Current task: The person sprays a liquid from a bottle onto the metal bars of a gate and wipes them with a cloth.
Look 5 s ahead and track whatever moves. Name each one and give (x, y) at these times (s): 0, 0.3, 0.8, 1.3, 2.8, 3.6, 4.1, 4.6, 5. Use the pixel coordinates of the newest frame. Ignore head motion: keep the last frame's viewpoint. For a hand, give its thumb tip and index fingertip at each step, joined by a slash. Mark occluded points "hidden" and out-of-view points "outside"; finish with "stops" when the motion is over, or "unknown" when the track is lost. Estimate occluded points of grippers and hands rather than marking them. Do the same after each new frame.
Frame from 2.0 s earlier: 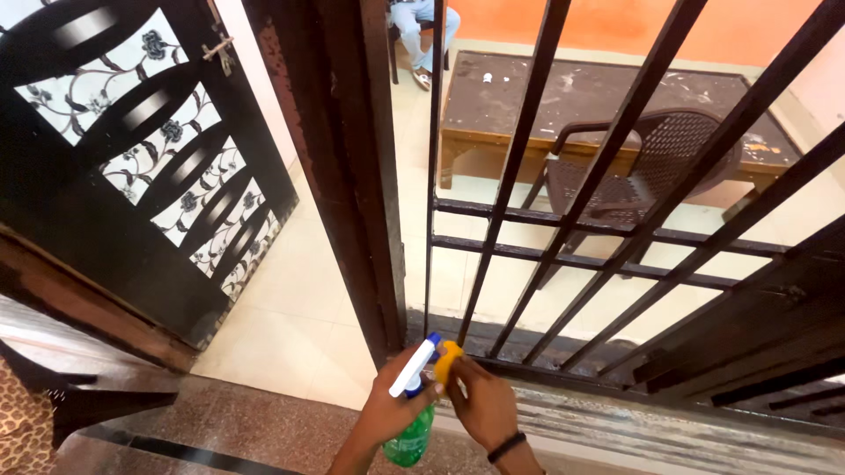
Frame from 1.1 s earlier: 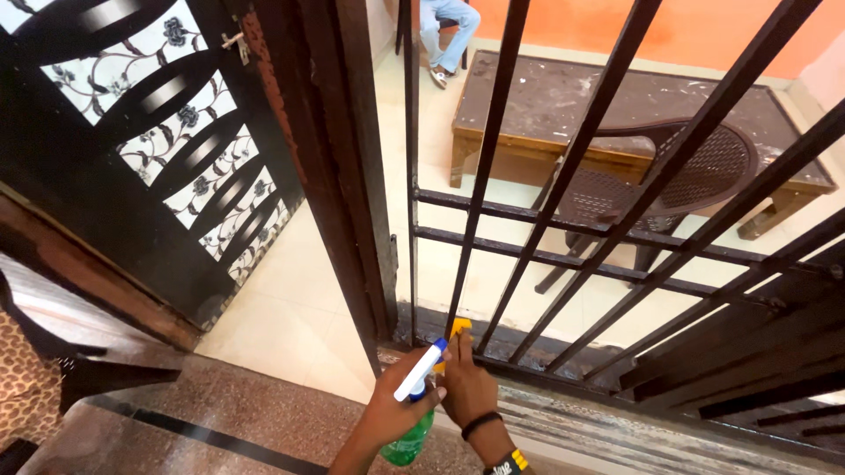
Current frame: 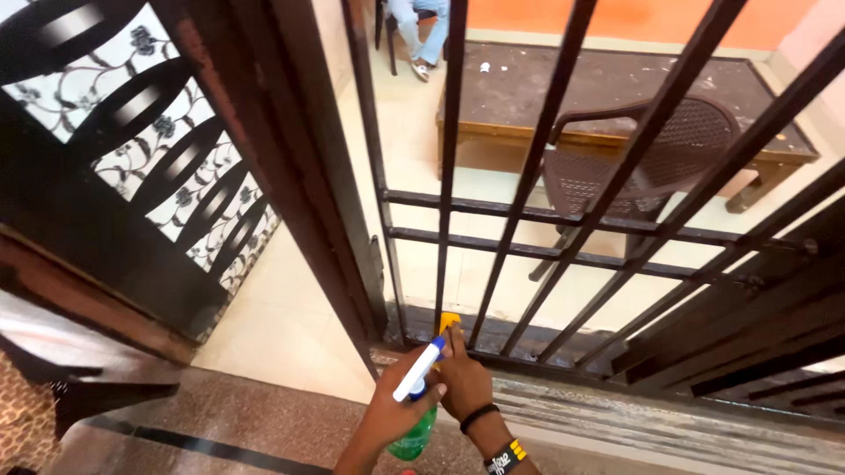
green spray bottle with white nozzle: (415, 405) (426, 409) (426, 412) (423, 418) (424, 414) (435, 419) (434, 412) (436, 410) (434, 404)
yellow cloth: (449, 325) (455, 344) (450, 339) (451, 336) (485, 359) (512, 362) (516, 343) (515, 345) (512, 355)
left hand: (443, 391)/(440, 351) (455, 398)/(448, 354) (454, 399)/(449, 355) (450, 407)/(450, 365) (451, 404)/(451, 363) (465, 410)/(468, 370) (465, 405)/(465, 361) (464, 402)/(468, 360) (466, 395)/(467, 357)
right hand: (431, 375)/(445, 337) (451, 400)/(449, 366) (441, 390)/(448, 367) (443, 390)/(450, 357) (474, 410)/(487, 366) (498, 401)/(513, 358) (497, 380)/(519, 341) (495, 382)/(517, 344) (497, 392)/(515, 351)

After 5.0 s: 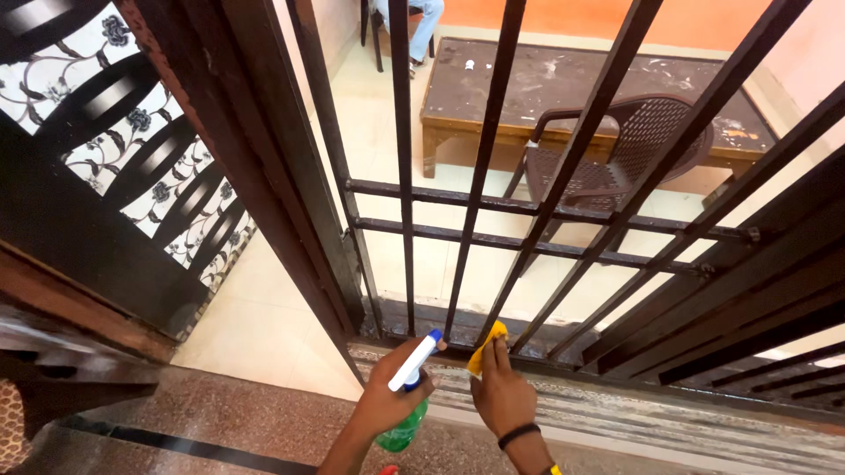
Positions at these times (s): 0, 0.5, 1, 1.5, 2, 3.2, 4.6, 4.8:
green spray bottle with white nozzle: (408, 393) (409, 397) (408, 396) (412, 396) (415, 398) (418, 405) stops
yellow cloth: (487, 344) (487, 342) (488, 334) (489, 331) (495, 340) (516, 364) (513, 359) (515, 349)
left hand: (439, 383)/(441, 346) (438, 389)/(443, 347) (440, 387)/(443, 350) (441, 387)/(445, 349) (445, 389)/(446, 349) (445, 400)/(451, 362) stops
right hand: (473, 381)/(490, 340) (472, 379)/(490, 338) (470, 371)/(491, 333) (472, 370)/(494, 330) (472, 385)/(493, 340) (496, 407)/(524, 372) (510, 394)/(526, 361) (522, 368)/(520, 345)

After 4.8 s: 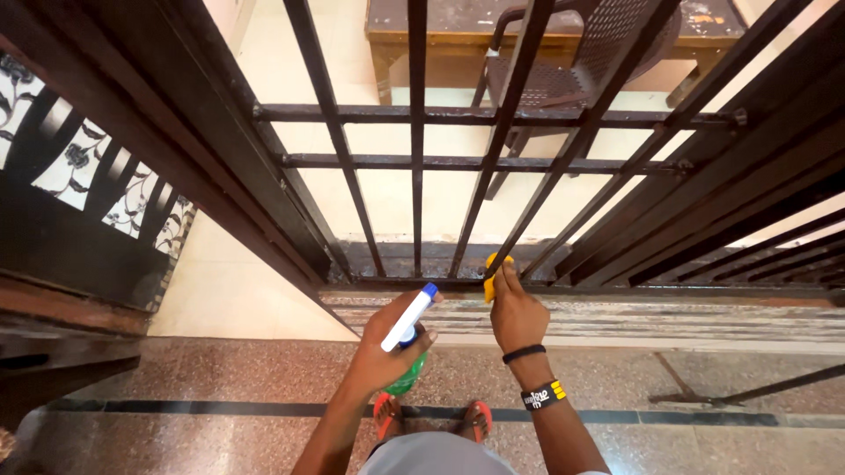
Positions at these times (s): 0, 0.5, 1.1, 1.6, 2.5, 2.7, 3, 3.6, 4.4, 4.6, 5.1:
green spray bottle with white nozzle: (405, 344) (421, 336) (437, 337) (443, 346) (445, 350) (445, 347) (444, 348) (445, 347) (447, 351) stops
yellow cloth: (494, 273) (495, 269) (501, 283) (495, 276) (504, 278) (515, 295) (531, 264) (537, 277) (582, 250) (560, 271) (586, 254)
left hand: (432, 338)/(435, 299) (448, 331)/(453, 291) (459, 326)/(469, 293) (460, 331)/(467, 302) (463, 342)/(472, 318) (462, 340)/(472, 313) (460, 338)/(472, 313) (463, 342)/(476, 314) (464, 343)/(478, 320) stops
right hand: (502, 291)/(498, 268) (505, 288)/(502, 266) (509, 300)/(507, 280) (500, 295)/(499, 261) (502, 298)/(500, 264) (522, 308)/(521, 275) (525, 284)/(535, 264) (536, 299)/(540, 271) (579, 256)/(595, 243) (558, 279)/(568, 275) (578, 263)/(589, 253)

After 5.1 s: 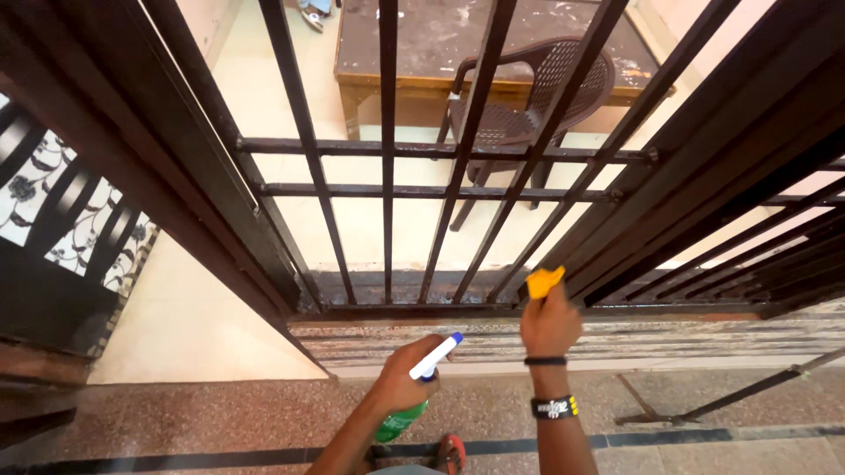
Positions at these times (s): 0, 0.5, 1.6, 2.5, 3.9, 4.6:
green spray bottle with white nozzle: (416, 388) (430, 372) (438, 369) (439, 367) (449, 359) (449, 373)
yellow cloth: (544, 281) (574, 242) (586, 225) (603, 253) (636, 191) (698, 99)
left hand: (435, 376)/(448, 353) (448, 364)/(466, 338) (456, 365)/(476, 342) (456, 363)/(475, 340) (465, 356)/(485, 334) (467, 367)/(487, 344)
right hand: (537, 290)/(547, 280) (568, 248)/(593, 228) (583, 241)/(601, 212) (608, 253)/(622, 260) (625, 201)/(642, 191) (689, 103)/(716, 114)

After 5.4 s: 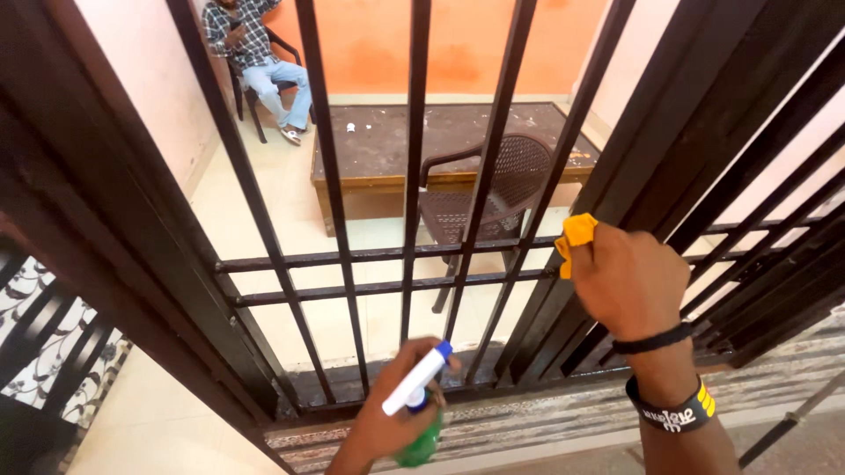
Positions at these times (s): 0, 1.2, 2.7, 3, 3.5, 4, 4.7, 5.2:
green spray bottle with white nozzle: (417, 405) (391, 346) (414, 342) (402, 345) (401, 338) (398, 339) (406, 341) (410, 345)
yellow cloth: (576, 239) (577, 237) (573, 156) (521, 246) (525, 209) (533, 197) (489, 209) (511, 187)
left hand: (441, 403)/(448, 348) (431, 324)/(404, 230) (446, 323)/(423, 237) (434, 323)/(411, 243) (430, 322)/(405, 241) (430, 322)/(410, 237) (431, 329)/(418, 234) (439, 332)/(421, 237)
right hand: (579, 236)/(601, 245) (577, 234)/(604, 250) (565, 169)/(595, 183) (524, 253)/(546, 256) (526, 226)/(549, 230) (532, 202)/(556, 210) (495, 215)/(514, 220) (519, 191)/(539, 205)

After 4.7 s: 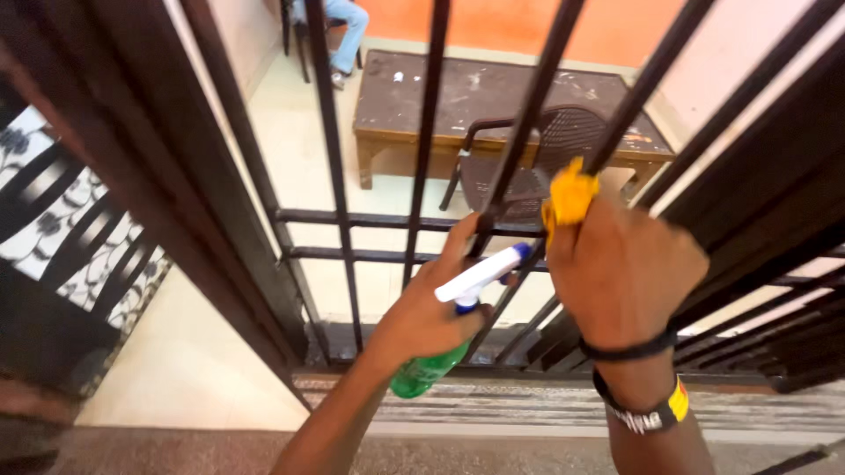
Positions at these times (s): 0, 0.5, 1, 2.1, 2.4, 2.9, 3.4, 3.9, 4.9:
green spray bottle with white nozzle: (453, 323) (457, 328) (452, 334) (394, 336) (390, 337) (393, 336) (384, 336) stops
yellow cloth: (569, 197) (602, 175) (606, 150) (526, 133) (496, 217) (516, 212) (497, 197) (497, 184) (493, 189)
left hand: (480, 314)/(482, 212) (488, 319)/(486, 216) (483, 325)/(478, 223) (430, 322)/(398, 208) (426, 320)/(411, 208) (427, 320)/(415, 211) (420, 318)/(406, 203) stops
right hand: (575, 205)/(597, 213) (611, 182)/(630, 201) (594, 153)/(626, 163) (521, 157)/(553, 171) (498, 239)/(512, 225) (486, 252)/(503, 216) (433, 236)/(476, 155) (417, 222)/(459, 180) (428, 216)/(463, 212)

